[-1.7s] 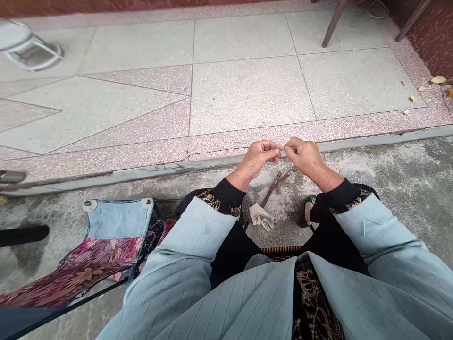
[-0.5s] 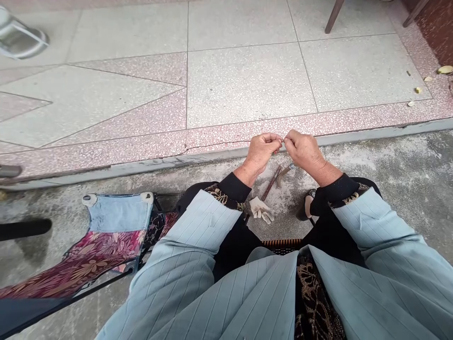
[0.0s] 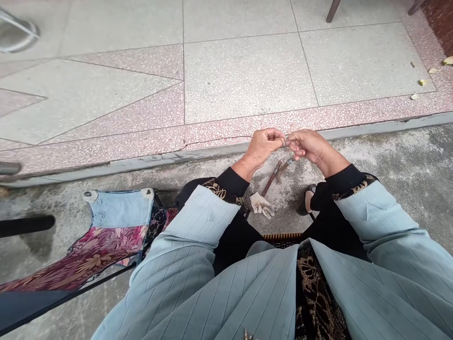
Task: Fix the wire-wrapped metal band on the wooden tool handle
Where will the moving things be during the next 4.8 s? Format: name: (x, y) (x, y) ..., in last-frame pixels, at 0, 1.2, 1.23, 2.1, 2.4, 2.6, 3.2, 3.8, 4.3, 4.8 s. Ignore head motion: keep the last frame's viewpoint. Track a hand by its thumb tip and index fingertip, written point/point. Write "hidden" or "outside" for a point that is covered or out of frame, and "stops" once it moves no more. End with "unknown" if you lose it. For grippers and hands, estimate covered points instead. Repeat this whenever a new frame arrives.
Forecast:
right hand: (288, 141)/(288, 142) (281, 135)/(287, 138) (281, 135)/(287, 139) (283, 138)/(286, 142) (280, 135)/(285, 142) (276, 133)/(284, 138) (289, 139)/(285, 139) (288, 138)/(288, 139) (288, 140)/(287, 141) (285, 138)/(286, 139)

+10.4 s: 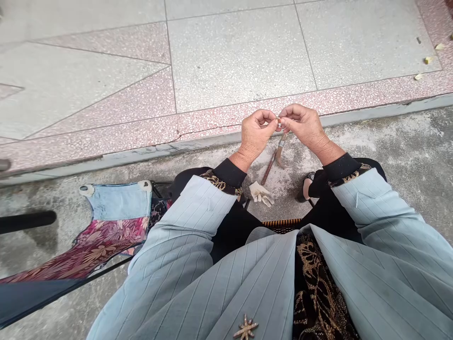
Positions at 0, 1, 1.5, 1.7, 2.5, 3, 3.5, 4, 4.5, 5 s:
thin metal wire: (279, 120) (280, 122) (281, 126) (282, 127) (286, 125) (287, 126) (287, 129) (287, 131) (286, 128) (288, 124)
left hand: (279, 119)/(274, 122) (282, 123)/(274, 125) (281, 127)/(276, 129) (280, 130)/(278, 131) (289, 127)/(284, 131) (285, 132)/(284, 133) (286, 134)/(282, 137) (285, 137)/(284, 140) (284, 132)/(281, 135) (285, 130)/(283, 131)
right hand: (275, 121)/(278, 120) (277, 119)/(281, 125) (281, 125)/(281, 128) (285, 127)/(284, 131) (283, 126)/(289, 129) (289, 130)/(292, 129) (289, 134)/(290, 134) (286, 138)/(291, 138) (289, 130)/(288, 130) (293, 126)/(289, 123)

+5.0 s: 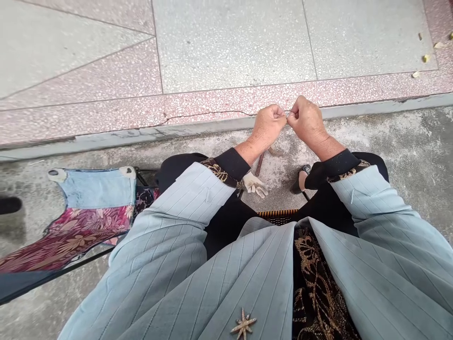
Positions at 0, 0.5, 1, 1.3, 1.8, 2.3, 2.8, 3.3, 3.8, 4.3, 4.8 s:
left hand: (284, 119)/(281, 120) (289, 115)/(290, 117) (285, 118)/(283, 123) (283, 114)/(283, 121) (280, 117)/(283, 119) (279, 120)/(284, 121) (282, 123)/(283, 126) (285, 120)/(288, 124) (284, 121)/(284, 126) stops
right hand: (291, 116)/(287, 112) (289, 112)/(291, 112) (289, 117)/(286, 116) (291, 113)/(285, 109) (293, 114)/(288, 113) (289, 117)/(293, 119) (287, 123)/(292, 126) (288, 123)/(294, 125) (293, 122)/(295, 126) (293, 117)/(290, 121) (295, 117)/(293, 119)

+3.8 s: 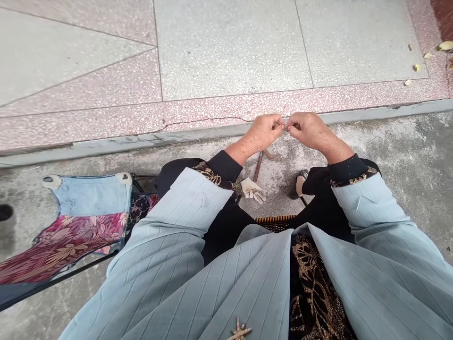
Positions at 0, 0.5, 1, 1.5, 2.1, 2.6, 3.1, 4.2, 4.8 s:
left hand: (281, 128)/(282, 133) (281, 127)/(280, 130) (283, 126)/(280, 130) (285, 127)/(288, 126) (285, 127)/(286, 131) stops
right hand: (290, 129)/(292, 133) (290, 124)/(287, 128) (292, 124)/(290, 126) (289, 124)/(297, 126) (290, 129)/(295, 130) (297, 121)/(292, 124) (289, 129)/(288, 131) (291, 127)/(300, 130) (294, 129)/(299, 131)

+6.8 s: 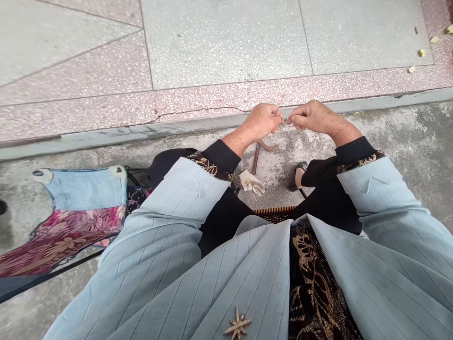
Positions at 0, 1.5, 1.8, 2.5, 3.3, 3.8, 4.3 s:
thin metal wire: (286, 118) (290, 113) (289, 108) (290, 106) (281, 99) (273, 97) (268, 97)
left hand: (281, 123)/(281, 126) (283, 118)/(284, 123) (283, 118)/(282, 120) (284, 115)/(282, 117) (279, 99)/(277, 97) (271, 99)/(271, 99) (271, 92)/(267, 95)
right hand: (292, 122)/(291, 129) (287, 123)/(295, 128) (289, 113)/(296, 119) (292, 110)/(300, 113) (284, 82)/(284, 98) (273, 91)/(276, 97) (260, 97)/(260, 104)

